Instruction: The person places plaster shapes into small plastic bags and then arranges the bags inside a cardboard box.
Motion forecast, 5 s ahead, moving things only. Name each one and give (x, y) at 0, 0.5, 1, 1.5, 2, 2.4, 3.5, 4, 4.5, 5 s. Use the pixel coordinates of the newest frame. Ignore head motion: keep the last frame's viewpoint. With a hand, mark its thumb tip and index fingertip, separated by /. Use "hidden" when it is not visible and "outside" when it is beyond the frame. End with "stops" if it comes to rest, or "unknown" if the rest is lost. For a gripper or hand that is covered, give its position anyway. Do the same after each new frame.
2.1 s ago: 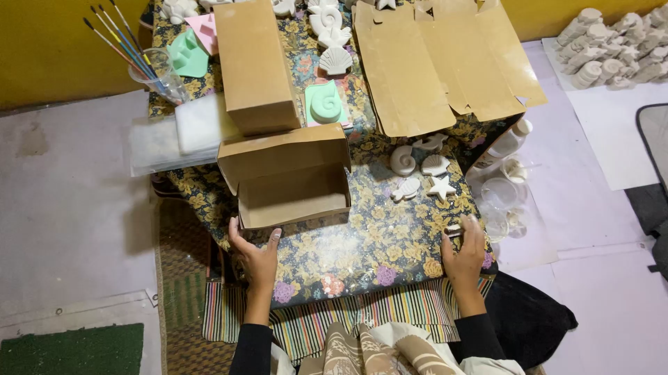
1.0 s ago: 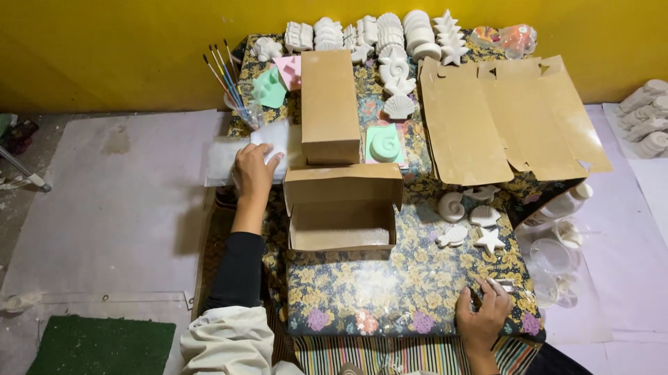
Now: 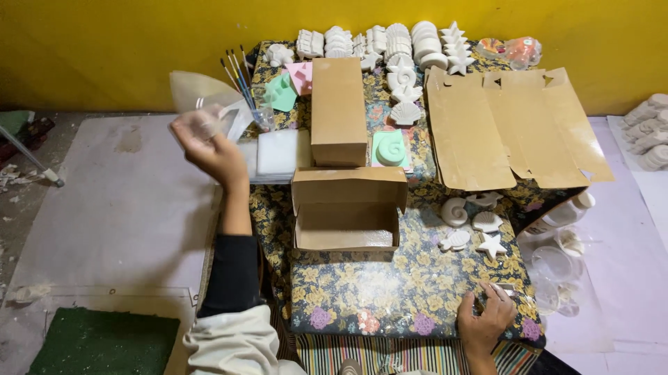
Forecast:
small clear plastic bag: (209, 104) (360, 240) (401, 299) (405, 299) (398, 301) (396, 293) (373, 265) (400, 289) (396, 299) (403, 311)
white plaster scallop shell: (406, 114) (406, 114) (406, 114) (406, 114) (406, 114) (406, 114) (408, 117) (419, 220) (437, 276) (431, 298)
left hand: (202, 114)/(203, 116) (324, 221)/(333, 210) (357, 284)/(353, 260) (404, 301)/(399, 280) (399, 297)/(391, 299) (395, 292)/(393, 286) (374, 265)/(373, 262) (398, 293)/(397, 283) (392, 308)/(392, 294) (398, 312)/(392, 298)
right hand: (470, 294)/(483, 283) (403, 302)/(403, 248) (455, 275)/(449, 272) (421, 292)/(435, 250) (414, 292)/(419, 279) (407, 283)/(428, 288) (416, 124)/(417, 114) (430, 223)/(430, 204) (451, 282)/(446, 257) (438, 304)/(430, 281)

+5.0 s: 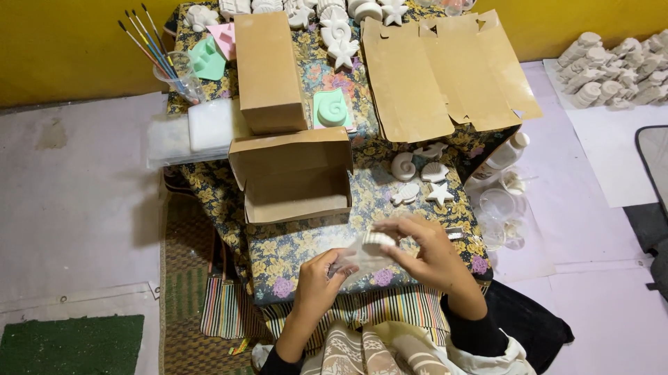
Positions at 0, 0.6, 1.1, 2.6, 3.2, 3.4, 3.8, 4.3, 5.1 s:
small clear plastic bag: (360, 262) (359, 269) (351, 259) (357, 258) (351, 254) (352, 248) (358, 257) (361, 228) (361, 224)
white plaster scallop shell: (378, 244) (365, 249) (351, 252) (357, 252) (355, 244) (355, 242) (363, 246) (362, 236) (357, 242)
left hand: (355, 264)/(350, 253) (355, 270)/(356, 261) (343, 256)/(347, 249) (361, 263)/(357, 249) (349, 246)/(351, 236) (350, 243)/(351, 230) (357, 230)/(357, 229) (370, 264)/(355, 242) (364, 264)/(358, 241)
right hand: (384, 248)/(375, 228) (374, 244)/(370, 234) (367, 257)/(370, 215) (358, 256)/(357, 241) (364, 250)/(352, 242) (360, 254)/(353, 248) (359, 250)/(360, 245) (362, 239)/(366, 236) (377, 228)/(377, 235)

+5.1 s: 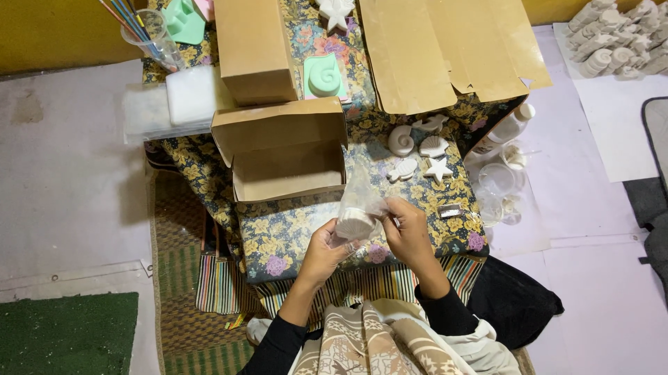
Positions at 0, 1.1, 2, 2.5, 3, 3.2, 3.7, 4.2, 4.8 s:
small clear plastic bag: (358, 204) (346, 207) (344, 209) (344, 209) (345, 222) (348, 222) (353, 224) stops
white plaster scallop shell: (354, 224) (347, 228) (349, 235) stops
left hand: (362, 245)/(355, 222) (349, 235)/(341, 210) (348, 224)/(345, 221) (340, 225)/(341, 223) (338, 224)/(338, 221) (339, 226)/(340, 223) (348, 228)/(344, 215) (340, 214)/(342, 207) (334, 204)/(337, 198)
right hand: (375, 208)/(375, 215) (368, 217)/(365, 217) (356, 220)/(352, 221) (359, 217)/(355, 214) (354, 246)/(359, 224) (358, 246)/(362, 227) (364, 230)/(362, 223) (374, 208)/(371, 205) (379, 199)/(388, 185)

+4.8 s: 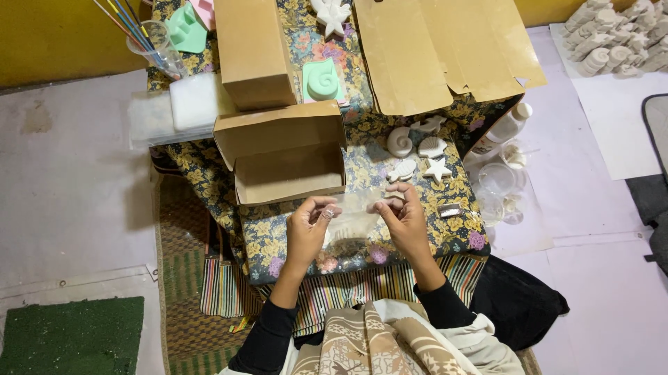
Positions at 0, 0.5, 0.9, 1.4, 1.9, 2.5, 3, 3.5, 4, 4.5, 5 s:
left hand: (333, 207)/(335, 201) (336, 211)/(336, 203) (337, 212)/(336, 207) (335, 210)/(333, 207) (334, 215)/(336, 212) (336, 220)/(338, 217) (338, 223)/(337, 218) (335, 220)/(336, 218) (333, 216)/(330, 211) (339, 229)/(335, 221) (335, 223)/(333, 220)
right hand: (377, 202)/(386, 187) (376, 208)/(374, 197) (377, 209)/(377, 205) (375, 209)/(377, 208) (376, 208)/(371, 205) (376, 209)/(370, 209) (370, 220)/(369, 211) (371, 214)/(371, 208) (371, 220)/(367, 216) stops

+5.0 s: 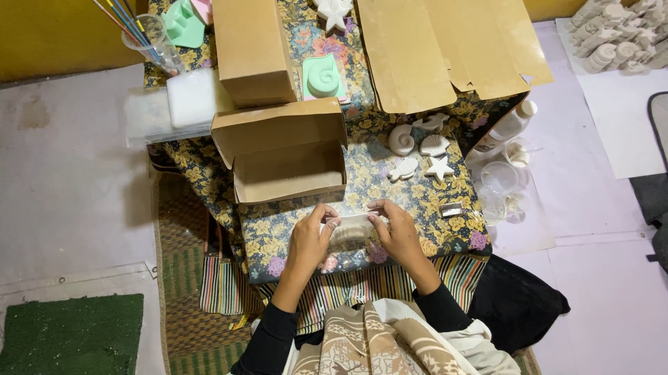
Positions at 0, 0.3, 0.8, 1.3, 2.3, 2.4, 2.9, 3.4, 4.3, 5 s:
small clear plastic bag: (352, 234) (351, 234) (351, 233) (354, 234) (352, 232) (352, 231) (352, 231) (352, 230) (311, 165) (315, 167)
white plaster scallop shell: (352, 235) (351, 235) (351, 235) (353, 237) (352, 233) (352, 232) (352, 230) (352, 229) (313, 168) (318, 171)
left hand: (336, 220)/(333, 217) (339, 219)/(333, 211) (336, 215)/(332, 208) (341, 227)/(335, 209) (339, 227)/(337, 214) (337, 225)/(338, 216) (337, 220)/(335, 217) (338, 219)/(337, 220) (296, 156)/(295, 155) (299, 163)/(293, 169)
right hand: (369, 216)/(368, 209) (368, 218)/(369, 215) (367, 222)/(365, 212) (366, 226)/(365, 209) (371, 222)/(366, 213) (370, 223)/(368, 215) (368, 216)/(365, 210) (370, 214)/(367, 216) (329, 143)/(332, 141) (340, 151)/(337, 152)

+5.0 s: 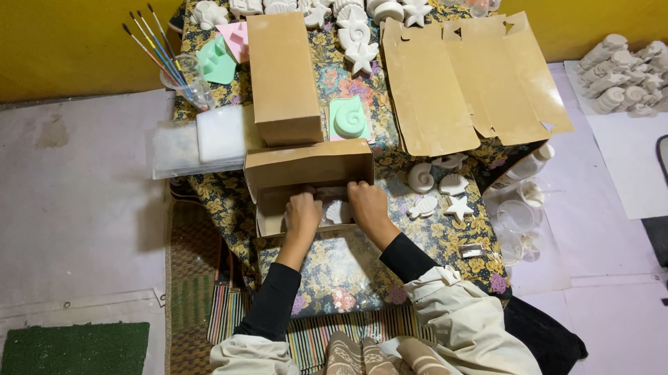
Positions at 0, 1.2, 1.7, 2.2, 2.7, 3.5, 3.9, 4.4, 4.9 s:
small clear plastic bag: hidden hidden hidden hidden hidden (217, 136) (224, 130) (198, 110) (166, 107)
left hand: (318, 203)/(312, 207) (328, 210)/(313, 210) (323, 210)/(310, 210) (327, 212)/(314, 212) (323, 211)/(310, 211) (216, 154)/(208, 141) (225, 148)/(219, 143) (189, 125)/(187, 121) (153, 111)/(153, 107)
right hand: (359, 192)/(357, 192) (371, 213)/(361, 200) (357, 225)/(353, 209) (335, 233)/(349, 208) (338, 232)/(354, 209) (331, 279)/(323, 268) (326, 290)/(318, 280) (324, 295)/(315, 285) (327, 297)/(318, 288)

